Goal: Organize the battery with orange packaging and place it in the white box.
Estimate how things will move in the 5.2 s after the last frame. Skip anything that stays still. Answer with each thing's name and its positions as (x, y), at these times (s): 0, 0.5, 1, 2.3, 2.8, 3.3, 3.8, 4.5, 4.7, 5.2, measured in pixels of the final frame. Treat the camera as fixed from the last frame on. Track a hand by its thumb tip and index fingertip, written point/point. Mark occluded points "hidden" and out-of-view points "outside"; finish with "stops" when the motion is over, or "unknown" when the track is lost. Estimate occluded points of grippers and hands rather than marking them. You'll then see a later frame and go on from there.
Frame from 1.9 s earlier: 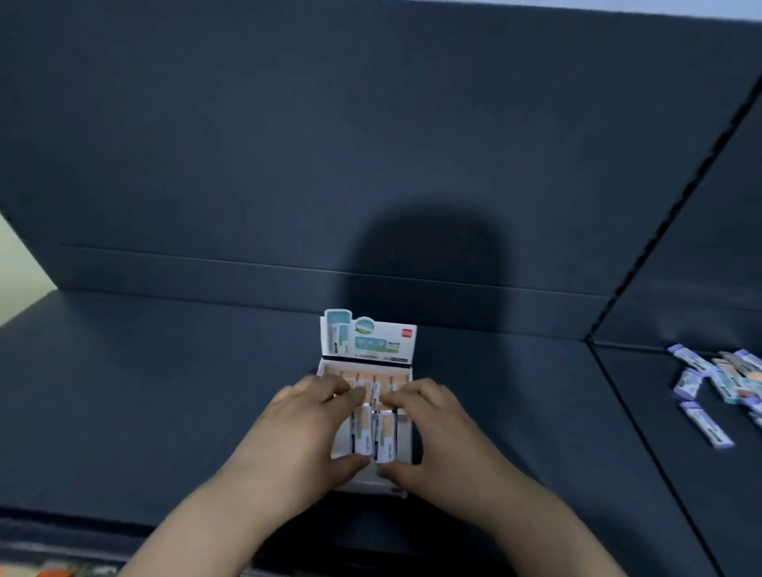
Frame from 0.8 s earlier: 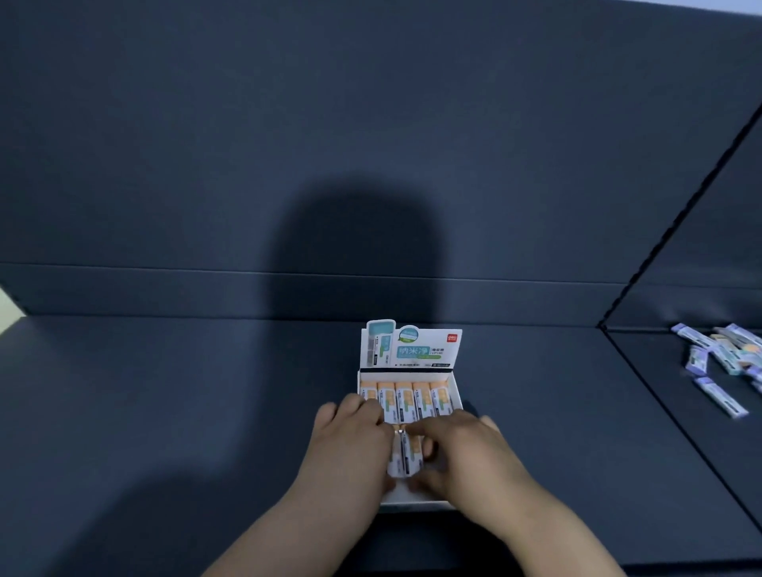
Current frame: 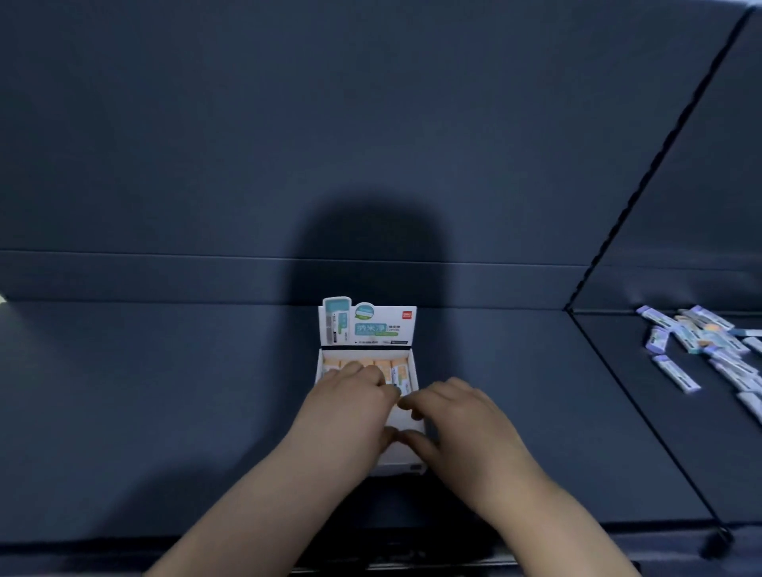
left hand: (409, 413)/(409, 374) (626, 423)/(597, 379) (758, 441)/(729, 382) outside outside outside outside outside outside outside
right hand: (392, 425)/(393, 396) (633, 440)/(618, 403) outside/(740, 416) outside outside outside outside outside outside outside

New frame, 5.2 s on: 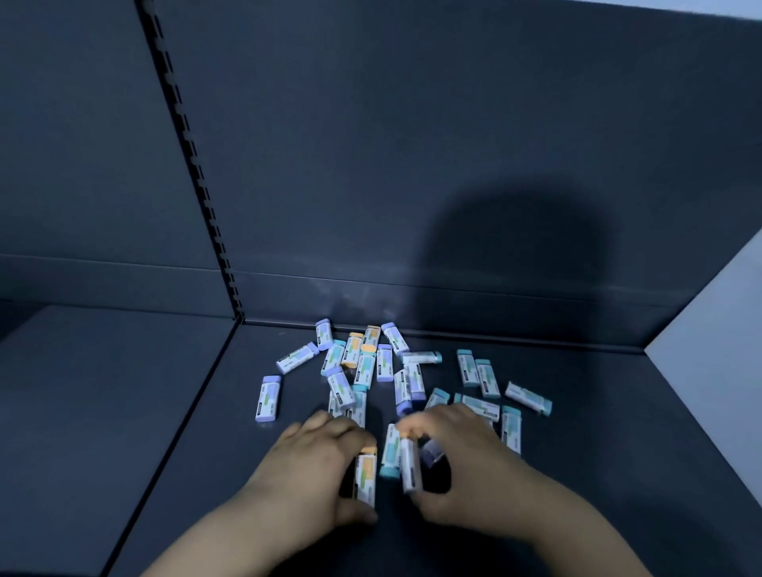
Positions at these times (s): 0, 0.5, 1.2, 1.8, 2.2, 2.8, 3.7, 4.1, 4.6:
orange battery pack: (366, 477) (369, 482) (80, 469) outside outside outside outside outside outside
orange battery pack: (410, 464) (397, 502) (174, 467) (22, 490) outside outside outside outside outside
left hand: (390, 510)/(389, 425) (377, 522)/(384, 437) (159, 515)/(204, 428) (22, 538)/(83, 452) outside outside outside outside outside
right hand: (407, 490)/(389, 427) (391, 526)/(369, 454) (172, 494)/(191, 412) (39, 526)/(53, 448) outside outside outside outside outside

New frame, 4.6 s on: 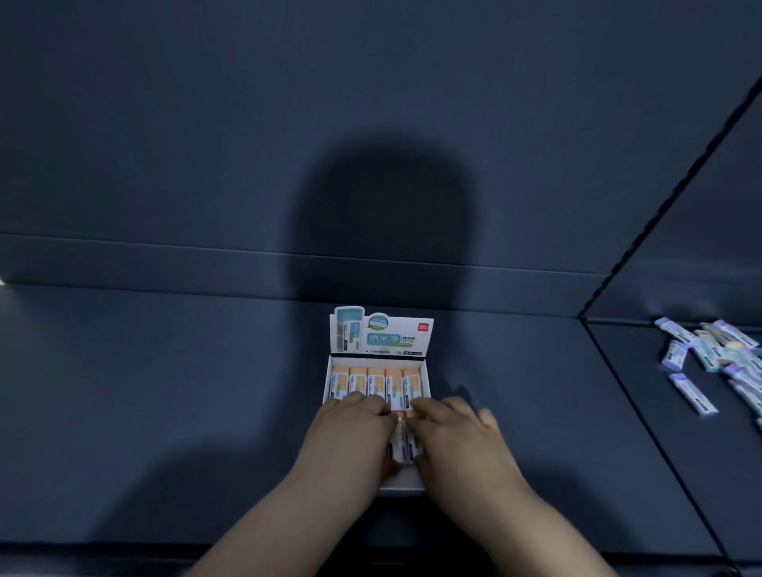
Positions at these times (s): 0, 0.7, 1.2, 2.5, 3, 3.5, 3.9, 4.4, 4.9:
orange battery pack: (414, 438) (430, 446) (443, 453) stops
orange battery pack: (722, 336) (722, 336) (722, 336) (722, 336) (722, 336) (735, 332) outside outside outside
left hand: (403, 441)/(404, 399) (462, 474)/(449, 438) outside/(723, 467) outside outside outside/(736, 427) (742, 359)/(742, 338) (720, 331)/(698, 326) (702, 338)/(700, 331)
right hand: (420, 440)/(397, 402) (466, 435)/(462, 383) outside/(753, 449) outside outside (742, 338)/outside outside outside outside

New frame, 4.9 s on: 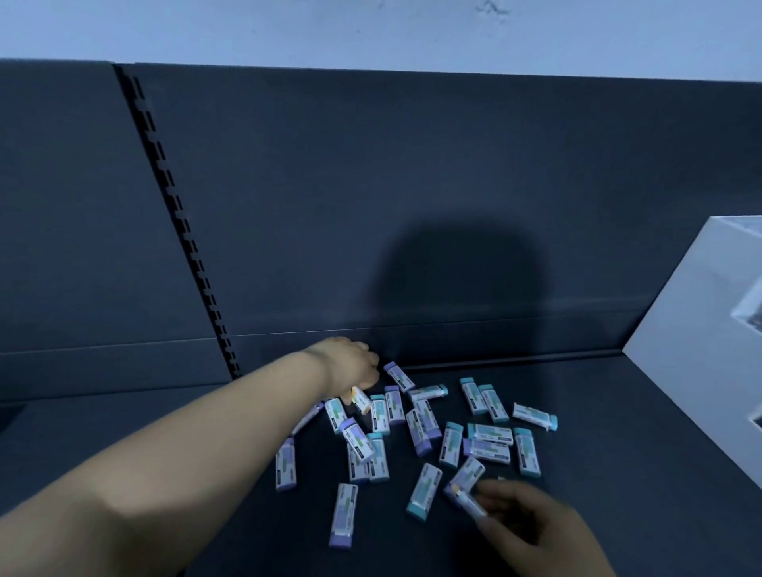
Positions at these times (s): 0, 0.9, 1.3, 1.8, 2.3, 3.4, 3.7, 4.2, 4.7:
orange battery pack: (469, 503) (369, 521) (370, 542) (367, 563) (366, 568) outside outside outside outside
orange battery pack: (360, 400) (302, 535) (300, 568) (296, 574) (298, 561) outside outside outside outside
left hand: (353, 387)/(360, 377) outside/(273, 568) (289, 569)/(292, 559) (285, 573)/(297, 538) (281, 554)/(287, 545) outside outside outside outside
right hand: (470, 535)/(468, 505) (372, 525)/(347, 519) (366, 556)/(359, 546) outside/(348, 542) outside/(355, 542) outside/(148, 575) outside outside outside

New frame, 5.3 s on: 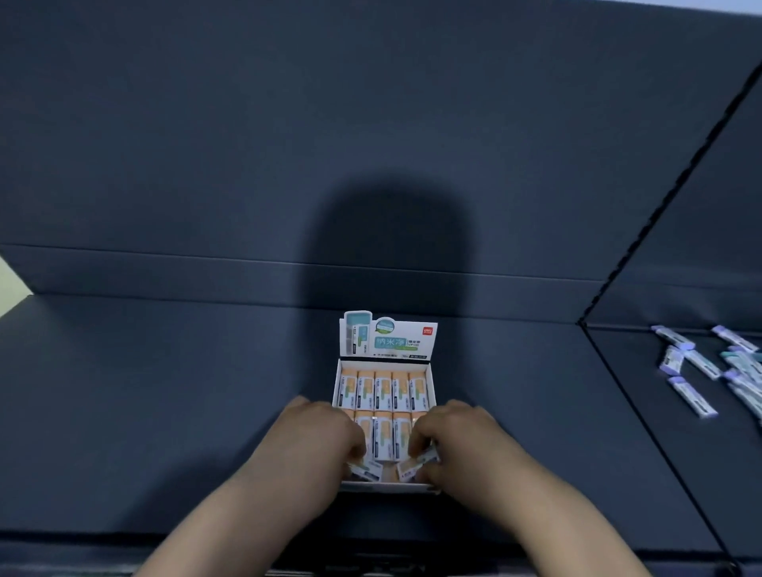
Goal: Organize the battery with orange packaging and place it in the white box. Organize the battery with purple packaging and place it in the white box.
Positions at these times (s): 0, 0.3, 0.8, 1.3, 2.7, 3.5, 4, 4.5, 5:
orange battery pack: (417, 464) (411, 469) (403, 474) (414, 479) stops
purple battery pack: (750, 388) (750, 388) (750, 388) (750, 388) (750, 388) (750, 388) (750, 388) (750, 388) outside
left hand: (342, 445)/(367, 430) (335, 436)/(353, 441) (347, 435)/(362, 436) (360, 405)/(371, 383) (693, 423)/(660, 394) (734, 416)/(705, 372) outside/(741, 378) (753, 486)/(746, 465) outside
right hand: (408, 457)/(397, 435) (421, 452)/(399, 436) (426, 455)/(423, 453) (415, 420)/(414, 404) (702, 442)/(683, 413) (760, 426)/(741, 405) outside outside outside

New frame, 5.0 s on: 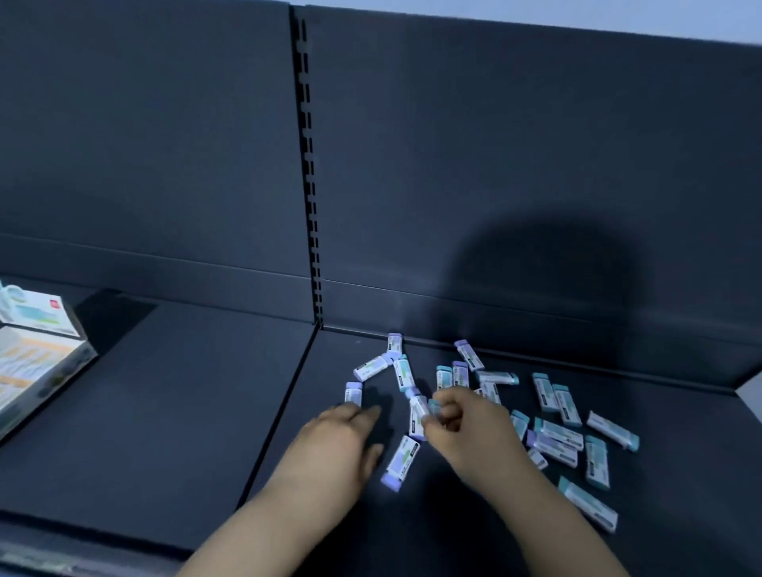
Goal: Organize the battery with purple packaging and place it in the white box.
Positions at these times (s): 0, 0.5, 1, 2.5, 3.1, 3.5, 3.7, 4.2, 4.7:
purple battery pack: (420, 408) (376, 436) (350, 447) (337, 469) (319, 453) (222, 429) (146, 402) (32, 381) outside
purple battery pack: (400, 463) (400, 463) (402, 443) (384, 475) (344, 457) (245, 428) (169, 404) (46, 382) outside
left hand: (389, 426)/(389, 376) (385, 454)/(390, 387) (356, 464)/(370, 394) (343, 500)/(360, 418) (326, 482)/(343, 408) (215, 468)/(242, 410) (125, 434)/(171, 380) outside/(63, 357) outside
right hand: (425, 412)/(429, 397) (382, 442)/(398, 435) (403, 452)/(397, 423) (350, 494)/(380, 417) (315, 485)/(327, 409) (211, 461)/(225, 384) (123, 434)/(152, 362) outside/(35, 338) outside

